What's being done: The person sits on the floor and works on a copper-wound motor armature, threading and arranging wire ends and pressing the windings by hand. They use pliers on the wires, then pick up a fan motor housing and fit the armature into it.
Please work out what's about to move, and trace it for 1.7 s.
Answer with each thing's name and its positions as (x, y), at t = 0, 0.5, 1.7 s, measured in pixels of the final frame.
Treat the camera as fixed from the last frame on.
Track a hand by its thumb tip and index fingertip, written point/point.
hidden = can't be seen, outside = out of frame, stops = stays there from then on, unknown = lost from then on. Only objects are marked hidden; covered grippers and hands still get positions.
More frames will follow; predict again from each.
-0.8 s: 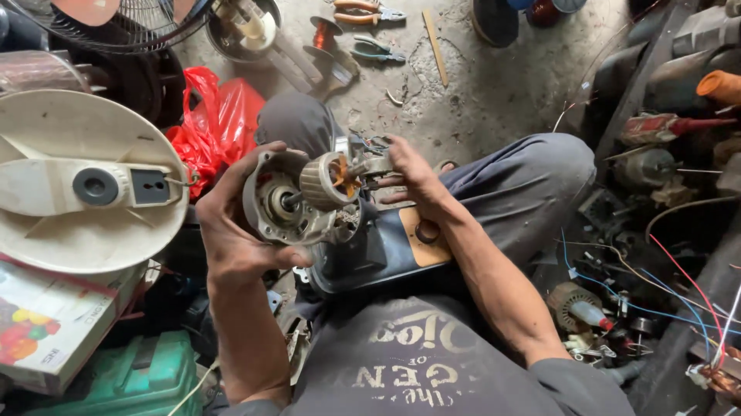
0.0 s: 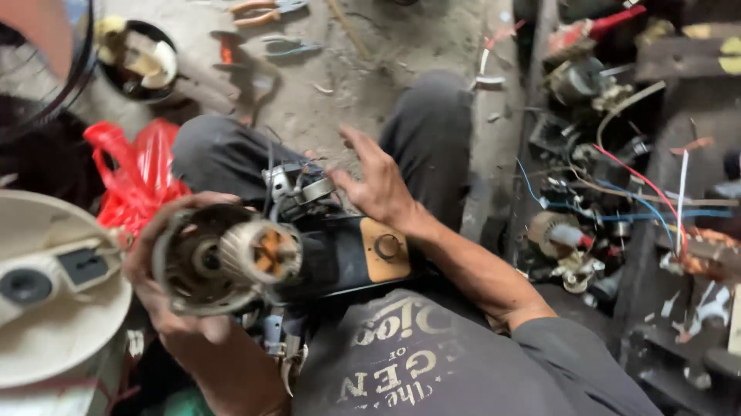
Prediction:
black fan base with attached motor housing and armature: (299, 257) (275, 245) (257, 264)
left hand: (230, 334)/(196, 199) (211, 243)/(140, 154) (158, 251)/(145, 200)
right hand: (330, 176)/(336, 140) (293, 271)/(290, 202) (328, 199)/(326, 191)

